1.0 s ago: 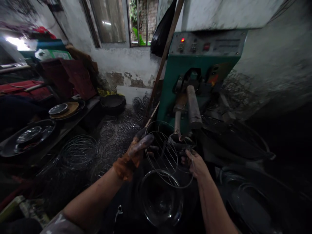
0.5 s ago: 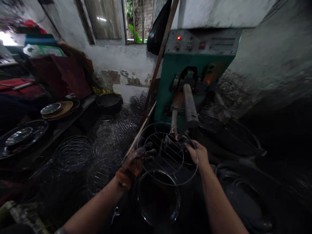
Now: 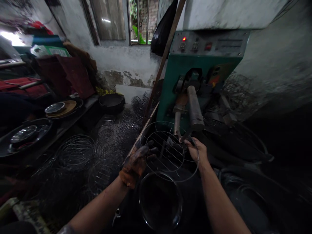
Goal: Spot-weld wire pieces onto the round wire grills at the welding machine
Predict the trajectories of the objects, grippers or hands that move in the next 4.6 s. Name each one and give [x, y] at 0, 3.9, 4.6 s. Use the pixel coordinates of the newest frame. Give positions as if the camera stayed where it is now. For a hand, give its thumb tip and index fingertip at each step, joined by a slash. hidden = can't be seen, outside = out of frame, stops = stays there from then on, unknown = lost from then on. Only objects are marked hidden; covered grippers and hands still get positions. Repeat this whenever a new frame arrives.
right hand: [184, 139]/[184, 140] [184, 138]/[184, 141] [188, 174]/[185, 177]

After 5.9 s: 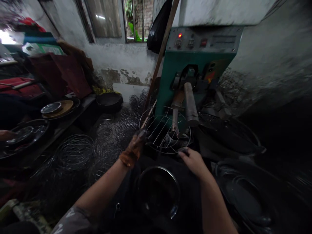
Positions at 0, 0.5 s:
right hand: [178, 149]/[176, 151] [185, 145]/[183, 148]

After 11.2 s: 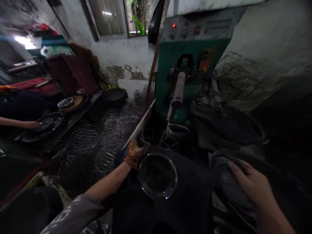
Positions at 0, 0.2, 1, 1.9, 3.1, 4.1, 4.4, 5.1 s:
round wire grill: [158, 140] [155, 139] [143, 138] [149, 141] [157, 137] [161, 137] [162, 135] [166, 135]
thin wire piece: hidden [184, 142] [144, 137] hidden hidden hidden hidden hidden
right hand: [231, 162]/[229, 159] [197, 152]/[194, 150] [153, 143]/[149, 142] [155, 142]/[152, 143] [160, 142]/[161, 142] [165, 134]/[166, 137] [168, 131]/[168, 135] [170, 132]/[171, 135]

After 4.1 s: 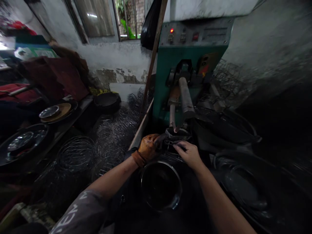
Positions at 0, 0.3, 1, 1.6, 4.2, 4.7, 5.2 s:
round wire grill: [168, 148] [170, 146] [173, 144] [175, 139] [177, 139] [167, 137] [168, 137]
left hand: [162, 150]/[164, 137] [162, 143]/[165, 137] [163, 142]/[165, 139] [167, 140]/[167, 134] [166, 140]/[166, 135] [154, 137]/[156, 132] unknown
right hand: [174, 145]/[174, 148] [176, 142]/[176, 145] [178, 141]/[177, 144] [180, 135]/[180, 137] [191, 141]/[190, 141] [180, 134]/[180, 135] [180, 133]/[180, 134]

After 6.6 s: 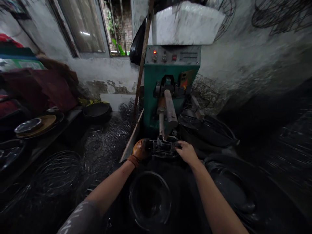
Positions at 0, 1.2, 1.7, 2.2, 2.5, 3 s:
right hand: [175, 147]/[174, 146] [182, 145]/[180, 142] unknown

